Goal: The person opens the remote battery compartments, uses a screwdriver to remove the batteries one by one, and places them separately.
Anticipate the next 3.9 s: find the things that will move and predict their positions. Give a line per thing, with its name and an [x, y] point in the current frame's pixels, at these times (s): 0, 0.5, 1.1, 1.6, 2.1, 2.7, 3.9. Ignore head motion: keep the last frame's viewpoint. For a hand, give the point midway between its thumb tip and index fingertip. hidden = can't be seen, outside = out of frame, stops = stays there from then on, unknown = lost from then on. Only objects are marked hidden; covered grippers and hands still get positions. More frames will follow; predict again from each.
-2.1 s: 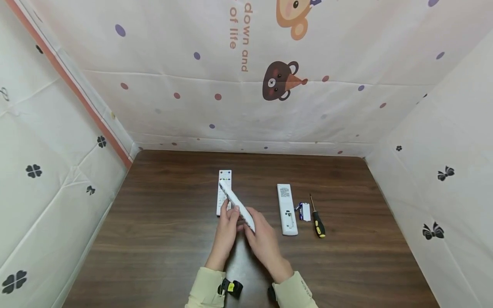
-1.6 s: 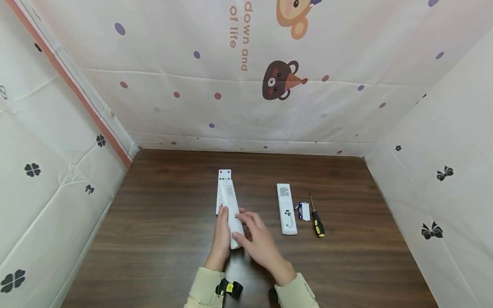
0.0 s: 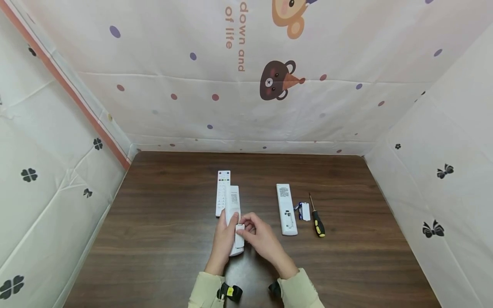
white battery cover: [240, 235] [258, 209] [267, 199] [268, 199] stops
left hand: [236, 211] [233, 213] [230, 213] [231, 214] [231, 214] [235, 215] [223, 210]
right hand: [240, 229] [259, 203] [269, 193] [270, 194] [270, 192] [299, 201] [329, 219]

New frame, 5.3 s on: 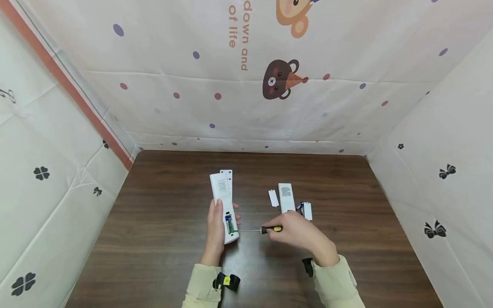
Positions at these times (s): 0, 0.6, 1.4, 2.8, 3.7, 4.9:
white remote control: [224, 209] [219, 205] [208, 204] [221, 210] stops
black and yellow screwdriver: [265, 229] [258, 229] [255, 234] [256, 218] [249, 213] [256, 214]
green battery: [231, 225] [228, 223] [223, 218] [229, 225] stops
blue battery: [228, 225] [225, 223] [220, 219] [224, 225] [227, 229] [226, 229]
left hand: [223, 200] [226, 200] [213, 201] [220, 202] [226, 208] [227, 205]
right hand: [267, 232] [258, 231] [256, 238] [256, 221] [250, 214] [256, 216]

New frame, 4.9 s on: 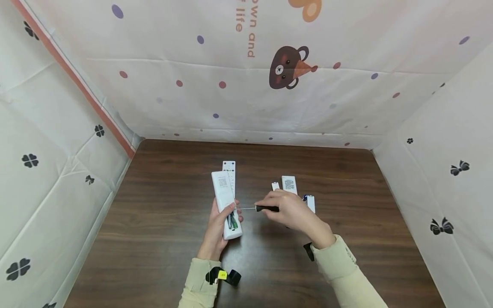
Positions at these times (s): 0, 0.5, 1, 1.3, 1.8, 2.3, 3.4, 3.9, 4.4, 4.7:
white remote control: [226, 205] [227, 204] [247, 203] [257, 199] [269, 191] [271, 189] [266, 197] stops
black and yellow screwdriver: [260, 208] [270, 204] [297, 209] [304, 214] [312, 216] [317, 217] [315, 219] [316, 218] [328, 217] [333, 217]
green battery: [234, 222] [237, 219] [257, 219] [266, 216] hidden hidden [278, 204] stops
blue battery: [230, 222] [234, 220] hidden hidden hidden hidden [274, 203] stops
left hand: [230, 198] [230, 199] [251, 202] [259, 198] [271, 189] [273, 186] [265, 191] [264, 192] stops
right hand: [261, 210] [270, 207] [293, 209] [300, 212] [307, 215] [310, 216] [310, 217] [312, 217] [326, 217] [333, 217]

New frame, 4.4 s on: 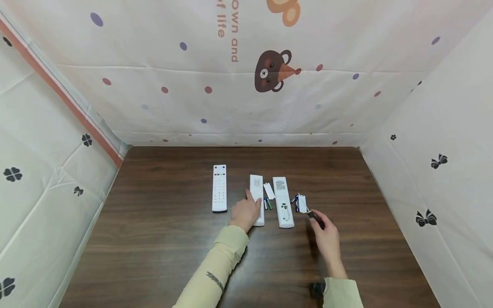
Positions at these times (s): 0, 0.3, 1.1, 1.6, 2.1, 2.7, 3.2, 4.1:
white remote control: [220, 188] [220, 188] [220, 188] [220, 188] [218, 189] [220, 189] [227, 199] [235, 201]
left hand: [254, 195] [254, 197] [222, 202] [217, 208] [224, 201] [221, 194] [229, 204] [242, 207]
right hand: [316, 216] [323, 215] [323, 220] [322, 222] [326, 213] [309, 210] [278, 207] [242, 216]

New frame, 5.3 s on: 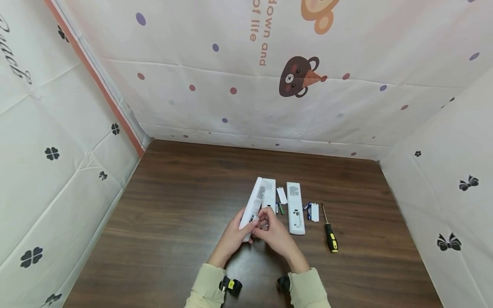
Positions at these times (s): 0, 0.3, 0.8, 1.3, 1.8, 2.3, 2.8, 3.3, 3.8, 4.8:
white remote control: [253, 209] [249, 208] [240, 209] [238, 208] [237, 210] [235, 209] [239, 209] [241, 209] [239, 208] [233, 202]
black and yellow screwdriver: [330, 232] [330, 232] [330, 232] [330, 232] [330, 232] [330, 232] [330, 232] [329, 229] [329, 227] [313, 222]
white battery cover: [253, 222] [253, 221] [261, 205] [257, 196] stops
left hand: [256, 216] [253, 213] [244, 214] [241, 213] [240, 215] [239, 214] [243, 215] [244, 216] [237, 213] [237, 210]
right hand: [256, 224] [255, 221] [264, 200] [259, 189] [257, 190] [256, 191] [266, 187] [305, 199] [331, 226] [316, 222]

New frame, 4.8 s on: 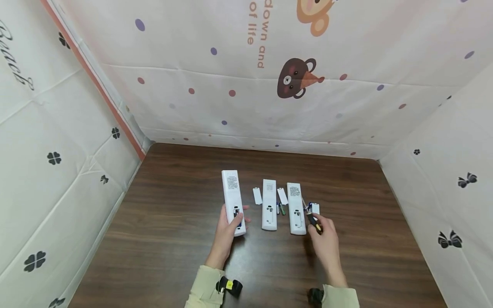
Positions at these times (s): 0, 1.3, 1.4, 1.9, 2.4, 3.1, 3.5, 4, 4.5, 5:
white remote control: [233, 203] [236, 199] [231, 198] [221, 198] [218, 200] [226, 202] [232, 204] stops
black and yellow screwdriver: [312, 220] [269, 224] [266, 224] [258, 233] [256, 233] [263, 225] [259, 220] [258, 219] stops
blue battery: [240, 221] [240, 212] [237, 212] [229, 209] [225, 209] [231, 217] [234, 221] stops
blue battery: [236, 222] [237, 213] [234, 213] [227, 210] [222, 211] [227, 218] [230, 221] stops
left hand: [238, 210] [241, 207] [238, 206] [228, 203] [226, 204] [226, 204] [231, 207] [236, 208] [229, 206] [231, 206]
right hand: [316, 221] [273, 227] [269, 229] [257, 235] [255, 235] [262, 223] [259, 223] [260, 220] stops

